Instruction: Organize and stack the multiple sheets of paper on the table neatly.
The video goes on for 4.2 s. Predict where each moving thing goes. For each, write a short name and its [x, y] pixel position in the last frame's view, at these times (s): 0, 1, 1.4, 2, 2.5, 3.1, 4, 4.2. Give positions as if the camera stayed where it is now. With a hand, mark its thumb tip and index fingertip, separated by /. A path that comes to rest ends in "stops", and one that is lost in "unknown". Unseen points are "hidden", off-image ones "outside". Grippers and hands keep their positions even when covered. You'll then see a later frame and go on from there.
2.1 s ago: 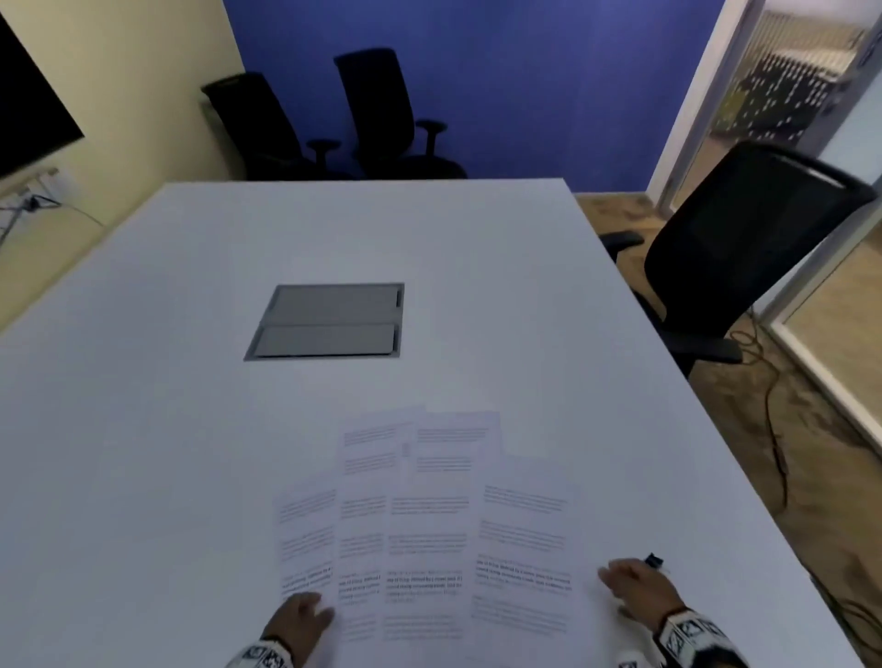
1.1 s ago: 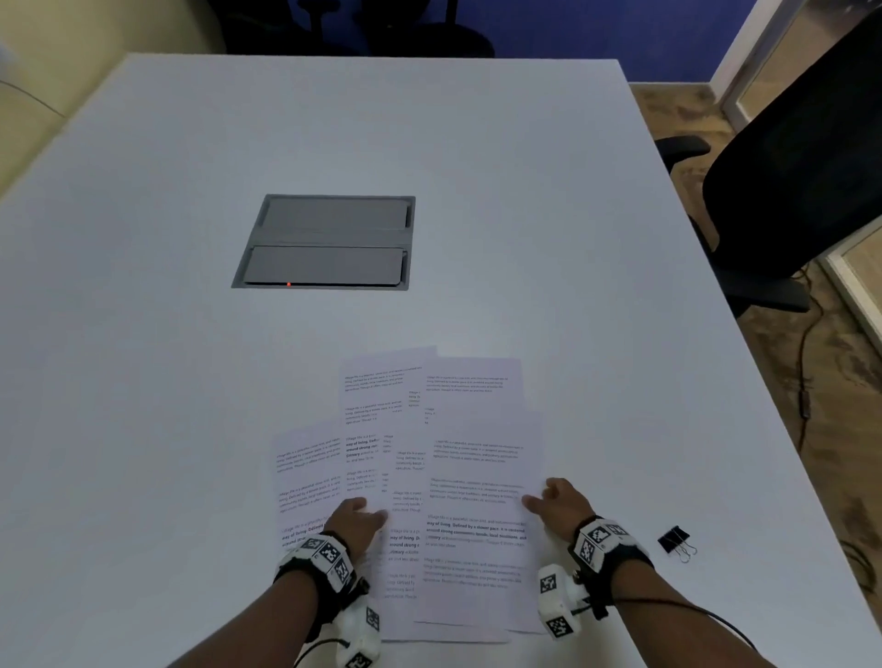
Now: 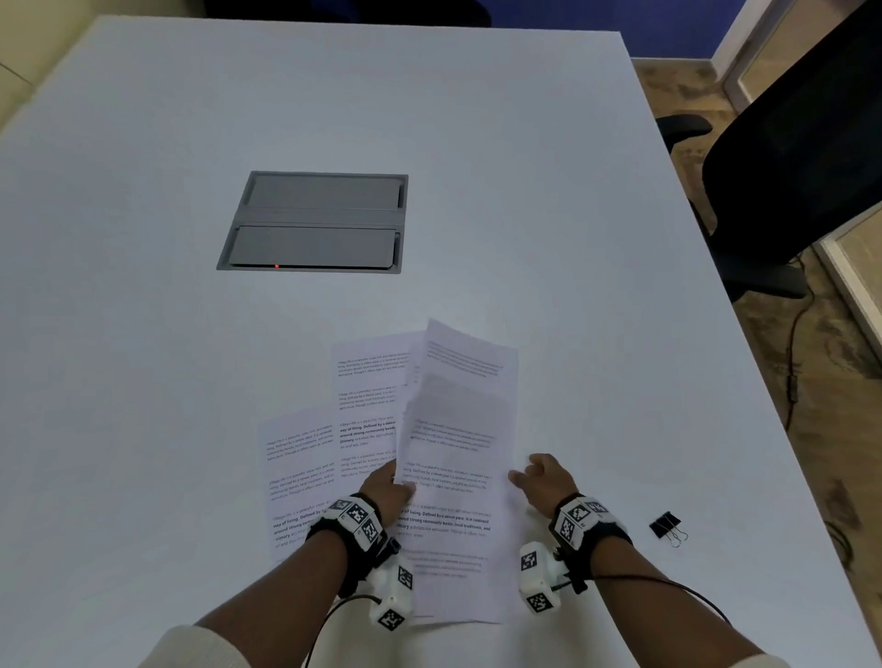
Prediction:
stack of printed paper sheets: [434, 466] [420, 466] [412, 472] [398, 477] [383, 490] [380, 505] [438, 411] [441, 356]
left hand: [412, 484]/[417, 470] [379, 480]/[360, 466] [370, 470]/[338, 457] [378, 464]/[349, 461] [358, 460]/[338, 475] [348, 479]/[314, 475] [396, 404]/[393, 394] [399, 366]/[395, 355]
right hand: [508, 473]/[528, 460] [496, 468]/[509, 463] [469, 453]/[490, 429] [451, 462]/[466, 432] [435, 469]/[447, 441] [428, 479]/[435, 450] [476, 422]/[485, 404] [486, 382]/[497, 360]

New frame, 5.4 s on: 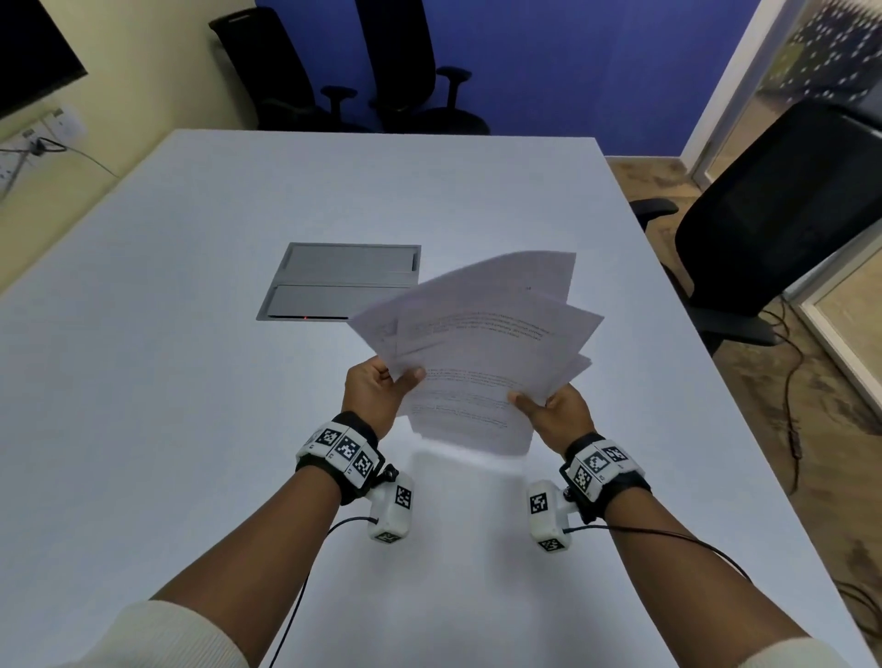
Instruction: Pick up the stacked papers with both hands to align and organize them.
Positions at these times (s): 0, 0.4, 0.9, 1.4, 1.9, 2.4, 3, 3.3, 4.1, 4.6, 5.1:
stack of printed paper sheets: [475, 358] [466, 384] [467, 399] [465, 409] [463, 389] [465, 404] [463, 401] [460, 399] [464, 417] [461, 435] [455, 434]
left hand: [421, 372]/[419, 359] [420, 388]/[418, 372] [429, 404]/[425, 386] [419, 401]/[413, 389] [420, 385]/[414, 375] [419, 431]/[417, 421] [436, 412]/[417, 393] [411, 353]/[412, 361] [415, 359]/[408, 357] [415, 409]/[409, 401] [419, 412]/[412, 398]
right hand: [512, 393]/[520, 380] [508, 406]/[514, 388] [502, 410]/[508, 397] [506, 420]/[510, 408] [509, 395]/[509, 379] [509, 430]/[508, 414] [505, 433]/[505, 417] [506, 429]/[504, 416] [508, 439]/[504, 423] [517, 440]/[508, 420] [505, 447]/[510, 426]

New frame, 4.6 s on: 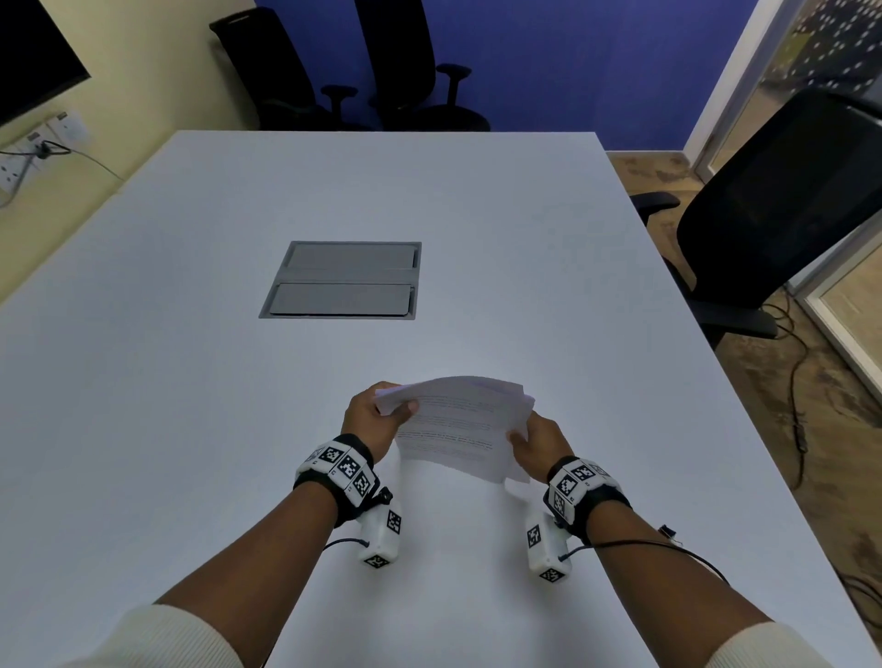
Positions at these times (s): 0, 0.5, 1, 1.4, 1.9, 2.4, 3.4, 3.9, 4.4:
stack of printed paper sheets: [460, 427] [455, 426] [452, 433] [450, 444] [449, 448] [453, 428] [452, 442] [477, 419] [485, 378]
left hand: [414, 402]/[409, 395] [419, 405]/[411, 391] [420, 417]/[416, 407] [421, 415]/[419, 410] [413, 383]/[408, 408] [425, 409]/[423, 398] [422, 425]/[415, 407] [415, 421]/[376, 400] [416, 414]/[412, 409]
right hand: [516, 432]/[508, 413] [504, 439]/[509, 418] [502, 461]/[504, 422] [497, 455]/[503, 429] [498, 448]/[498, 442] [506, 429]/[504, 435] [505, 446]/[505, 446] [535, 416]/[530, 422] [535, 411]/[533, 399]

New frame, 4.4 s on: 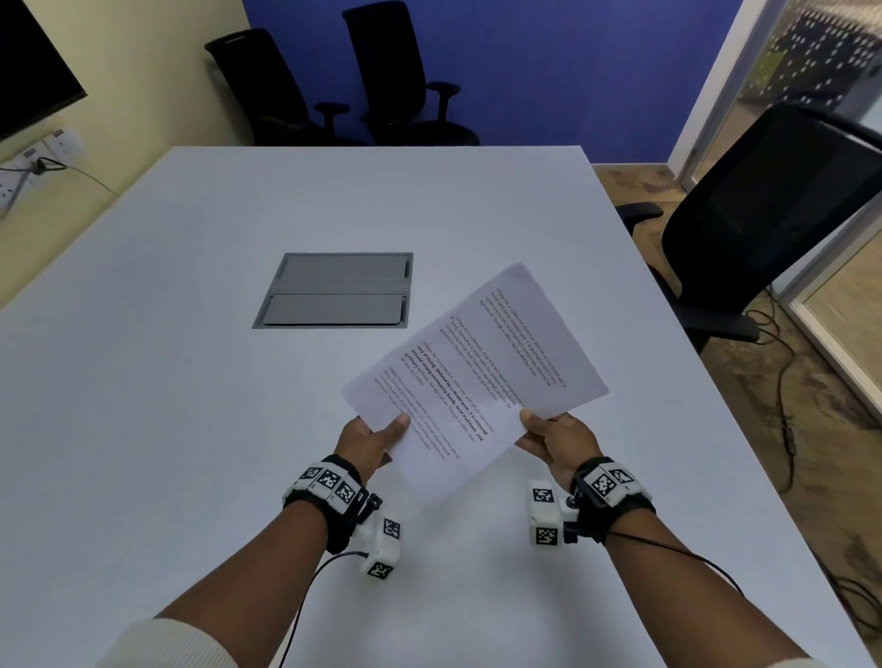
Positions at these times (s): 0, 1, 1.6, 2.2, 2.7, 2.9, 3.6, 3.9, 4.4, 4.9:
stack of printed paper sheets: [474, 381] [451, 448] [453, 460] [451, 458] [437, 424] [436, 420] [458, 436] [458, 453] [460, 451] [467, 454]
left hand: [407, 417]/[403, 413] [387, 448]/[380, 443] [381, 451]/[375, 441] [412, 439]/[413, 447] [402, 417]/[401, 420] [402, 413]/[402, 413] [420, 429]/[415, 422] [417, 430]/[415, 424] [400, 391]/[405, 419] [435, 437]/[430, 419]
right hand: [523, 412]/[521, 401] [523, 469]/[524, 450] [535, 474]/[530, 462] [507, 422]/[501, 422] [512, 402]/[520, 386] [504, 422]/[510, 402] [515, 439]/[508, 427] [518, 452]/[510, 443] [515, 460]/[509, 452] [523, 455]/[518, 459]

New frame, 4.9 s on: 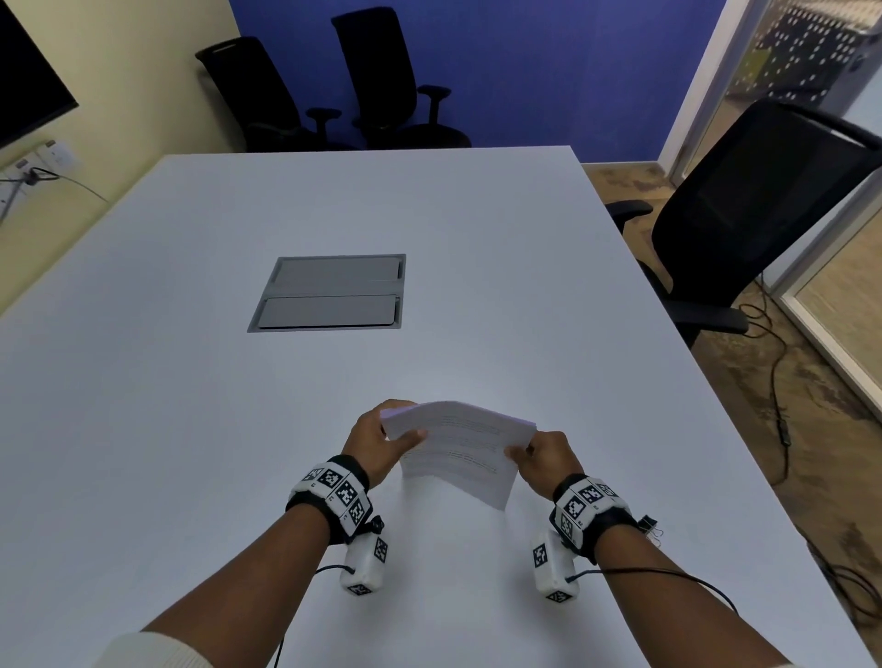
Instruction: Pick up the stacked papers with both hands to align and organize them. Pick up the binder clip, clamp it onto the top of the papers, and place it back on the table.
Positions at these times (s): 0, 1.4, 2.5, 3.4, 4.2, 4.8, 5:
stack of printed paper sheets: [459, 448] [475, 511] [464, 519] [456, 520] [463, 493] [445, 443] [431, 434]
black binder clip: [646, 525] [650, 524] [556, 443] [505, 442] [451, 404] [380, 352] [365, 345]
left hand: [426, 432]/[422, 414] [466, 462]/[463, 474] [463, 468]/[455, 482] [458, 474]/[444, 491] [445, 450]/[445, 461] [406, 398]/[414, 397] [383, 392]/[385, 389]
right hand: [514, 448]/[509, 452] [655, 534]/[664, 553] [560, 453]/[576, 435] [513, 439]/[526, 426] [511, 419]/[530, 393] [497, 460]/[498, 446] [491, 469]/[487, 458]

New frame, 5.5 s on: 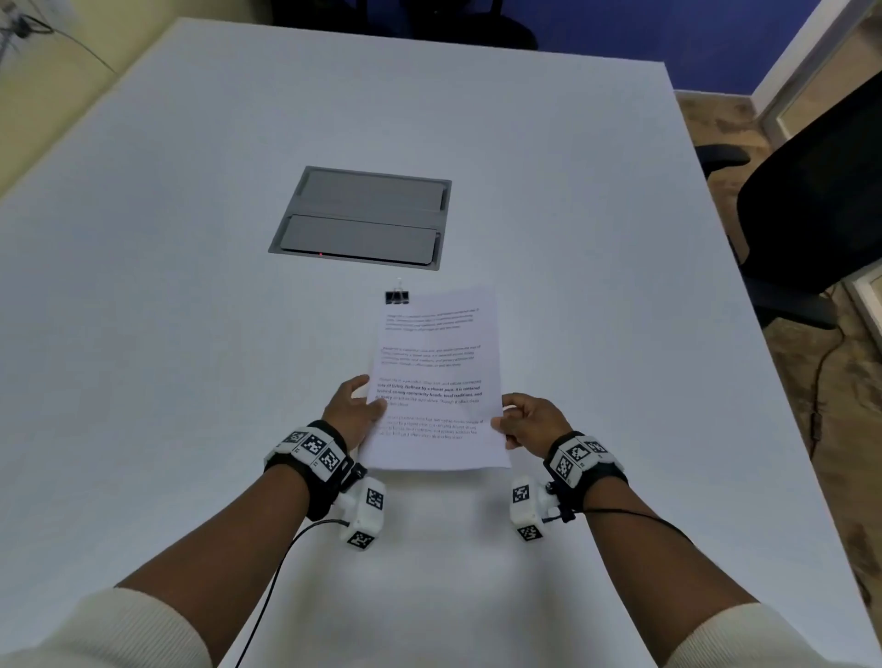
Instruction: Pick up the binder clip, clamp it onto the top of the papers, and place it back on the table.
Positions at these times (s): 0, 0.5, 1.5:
stack of printed paper sheets: [437, 379] [419, 351] [422, 339]
black binder clip: [397, 296] [392, 287] [398, 270]
left hand: [385, 399]/[370, 378] [366, 385]/[355, 368] [368, 394]/[361, 388]
right hand: [496, 422]/[492, 408] [464, 382]/[461, 374] [463, 394]/[463, 391]

